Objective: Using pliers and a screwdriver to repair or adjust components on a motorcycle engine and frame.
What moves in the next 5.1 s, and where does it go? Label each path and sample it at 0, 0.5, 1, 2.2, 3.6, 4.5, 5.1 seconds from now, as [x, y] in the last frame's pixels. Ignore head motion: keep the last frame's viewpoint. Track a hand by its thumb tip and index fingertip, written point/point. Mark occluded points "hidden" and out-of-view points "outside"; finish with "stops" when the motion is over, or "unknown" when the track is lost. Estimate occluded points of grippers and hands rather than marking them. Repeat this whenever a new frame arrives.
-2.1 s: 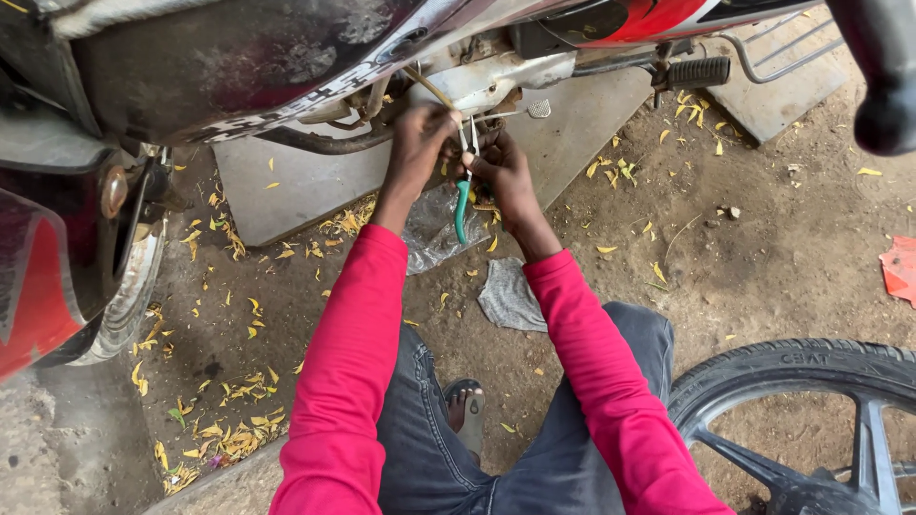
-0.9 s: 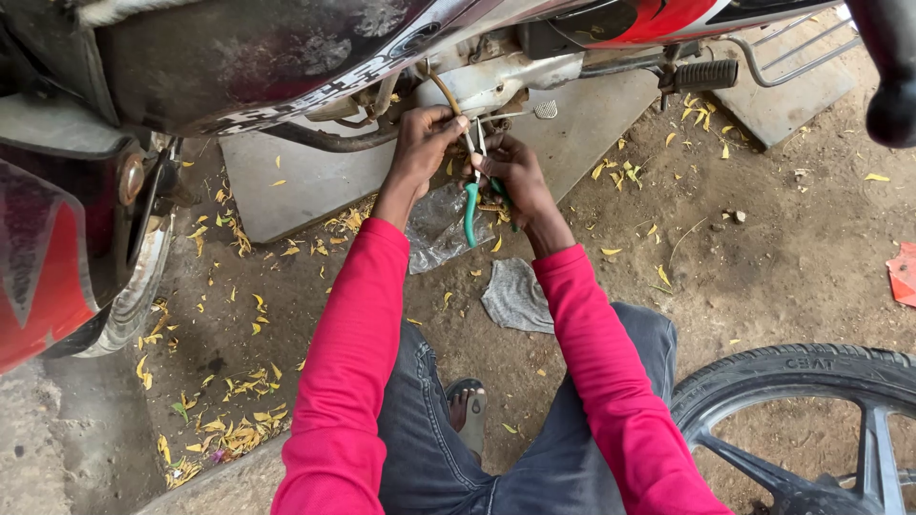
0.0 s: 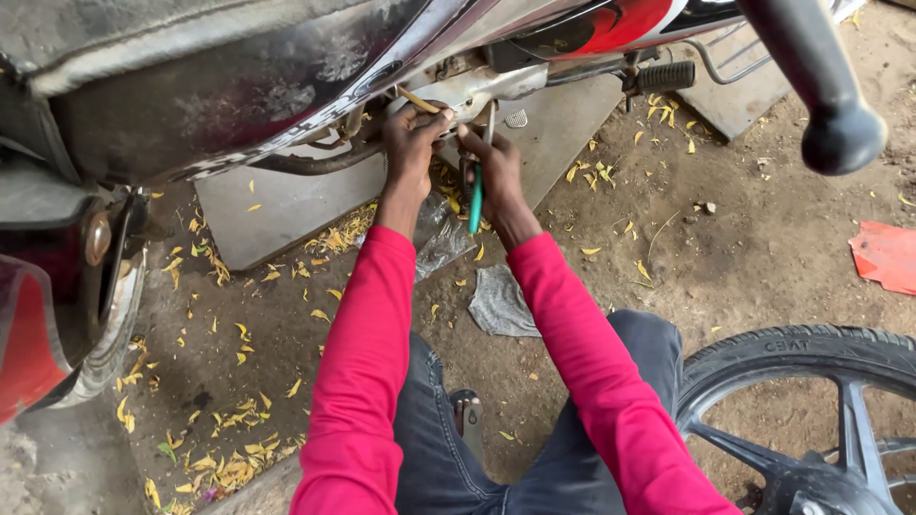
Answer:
green-handled long-nose pliers: [481, 163] [480, 122] [481, 117] [508, 153] [532, 220] [542, 228] [566, 342]
thin tan rubber hose: [419, 102] [449, 93] hidden hidden hidden hidden hidden
left hand: [449, 116]/[444, 107] [434, 92]/[435, 92] [451, 106]/[425, 90] [448, 102]/[436, 98] [446, 100]/[426, 98] [428, 92]/[408, 85] [474, 237]/[451, 212]
right hand: [463, 131]/[464, 131] [478, 91]/[469, 90] [477, 85]/[471, 84] [491, 123]/[492, 116] [510, 193]/[504, 191] [520, 203]/[513, 202] [560, 301]/[552, 306]

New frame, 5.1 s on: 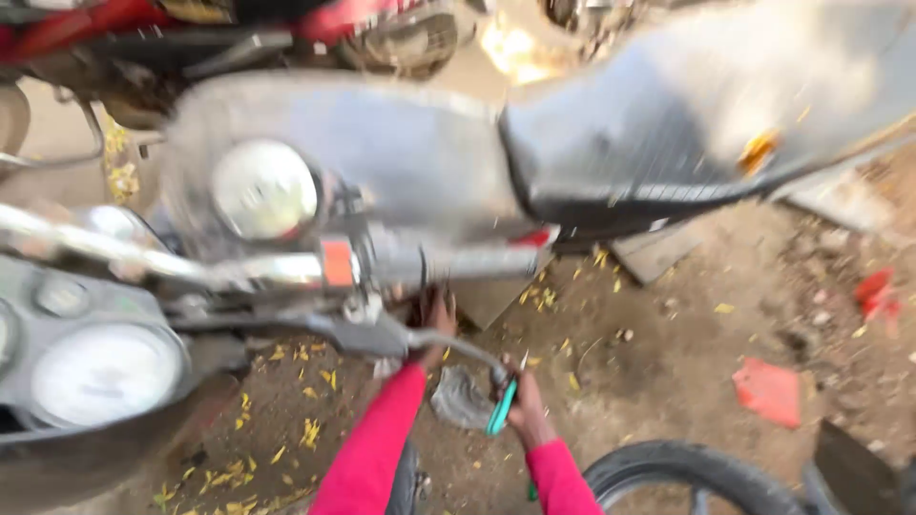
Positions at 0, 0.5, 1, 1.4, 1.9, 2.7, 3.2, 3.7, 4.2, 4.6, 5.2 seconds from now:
green-handled long-nose pliers: [511, 391] outside outside outside outside outside outside outside outside outside outside
left hand: [450, 302]/[436, 280] outside outside outside outside outside outside outside outside outside outside
right hand: [510, 359]/[504, 362] outside unknown

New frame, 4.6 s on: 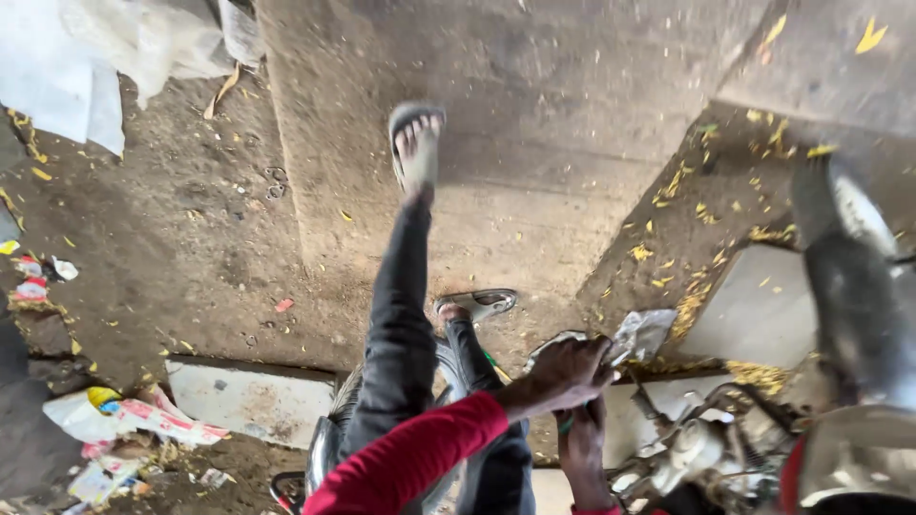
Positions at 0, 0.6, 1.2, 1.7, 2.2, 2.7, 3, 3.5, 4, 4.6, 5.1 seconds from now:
green-handled long-nose pliers: [588, 386] [601, 369] [605, 384] [611, 384] [614, 371] [616, 363] [620, 367] [627, 382] [867, 507] outside outside
left hand: [613, 374]/[604, 343] [631, 362]/[620, 337] [626, 370]/[617, 353] [638, 371]/[628, 348] [641, 360]/[632, 331] [642, 354]/[632, 324] [644, 360]/[637, 329] [662, 387]/[647, 365] outside outside outside
right hand: [571, 395]/[579, 369] [589, 380]/[595, 356] [589, 386]/[588, 386] [599, 387]/[598, 386] [600, 376]/[600, 371] [599, 371]/[600, 364] [602, 379]/[603, 373] [602, 395]/[608, 380] [777, 488]/[801, 462] outside outside

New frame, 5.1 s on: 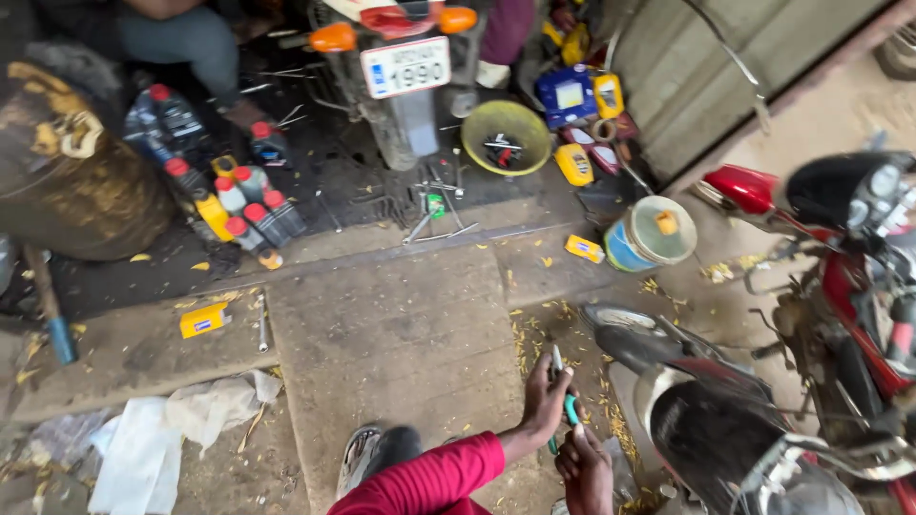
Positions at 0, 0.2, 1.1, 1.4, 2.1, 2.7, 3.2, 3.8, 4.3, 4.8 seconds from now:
green-handled long-nose pliers: [564, 392] [555, 395] [571, 420] [572, 432] [579, 453] [551, 513] outside outside outside outside
left hand: [568, 366]/[562, 366] [561, 370]/[559, 370] [595, 396]/[592, 395] [598, 413]/[594, 407] [606, 445]/[599, 432] outside outside outside outside outside
right hand: [579, 427]/[571, 431] [568, 439]/[558, 433] [553, 459]/[560, 437] [569, 459]/[565, 447] [558, 463]/[557, 451] [527, 512]/[534, 501] outside outside outside outside

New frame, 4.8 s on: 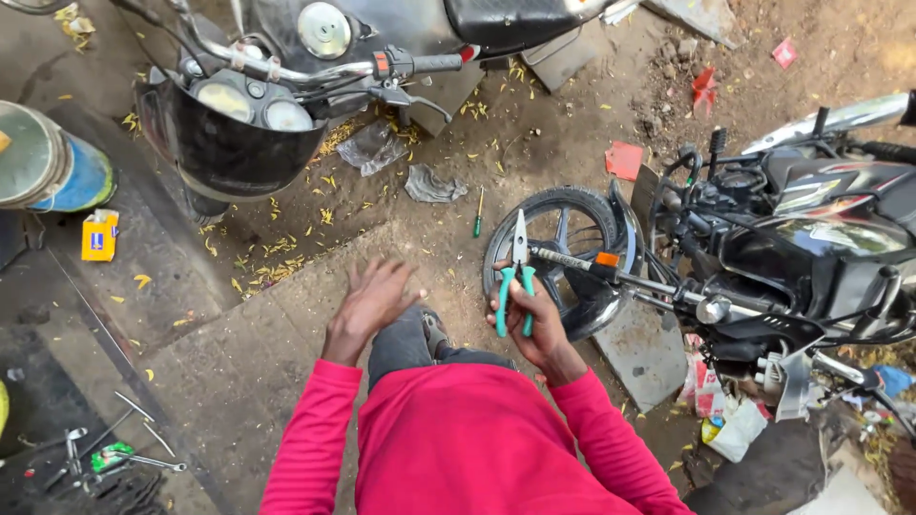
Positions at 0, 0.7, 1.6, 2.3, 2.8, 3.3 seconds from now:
green-handled long-nose pliers: [518, 267] [497, 246] [508, 221] [332, 239] [318, 249] [307, 245]
left hand: [421, 295]/[414, 264] [395, 201]/[393, 173] [400, 115]/[386, 77] [290, 224]/[293, 215] [273, 264]/[272, 258] [258, 267]/[256, 255]
right hand: [515, 281]/[499, 266] [491, 256]/[481, 249] [494, 235]/[492, 222] [341, 244]/[326, 240] [342, 244]/[337, 238] [343, 239]/[313, 232]

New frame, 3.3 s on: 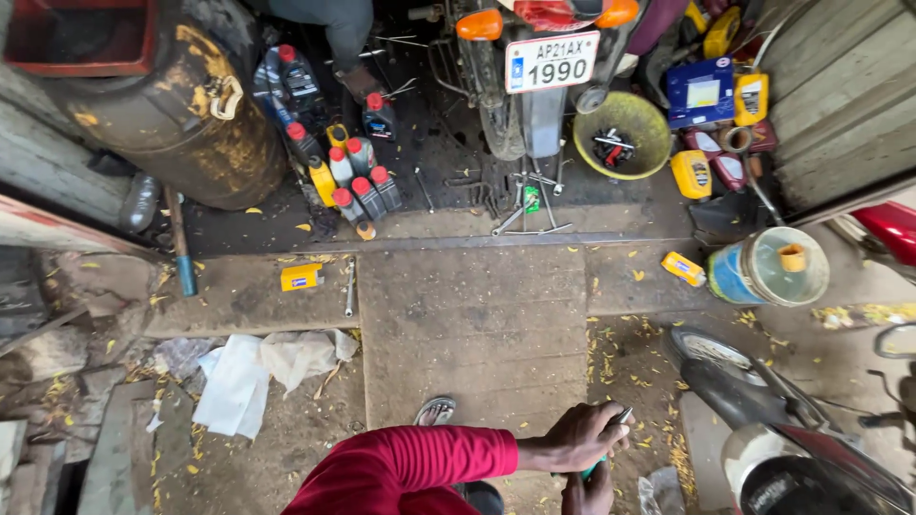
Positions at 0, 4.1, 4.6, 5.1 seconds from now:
green-handled long-nose pliers: [600, 446] [647, 457] stops
left hand: [624, 426]/[628, 423] [668, 449]/[673, 441] [669, 446]/[665, 442] [669, 454]/[663, 439]

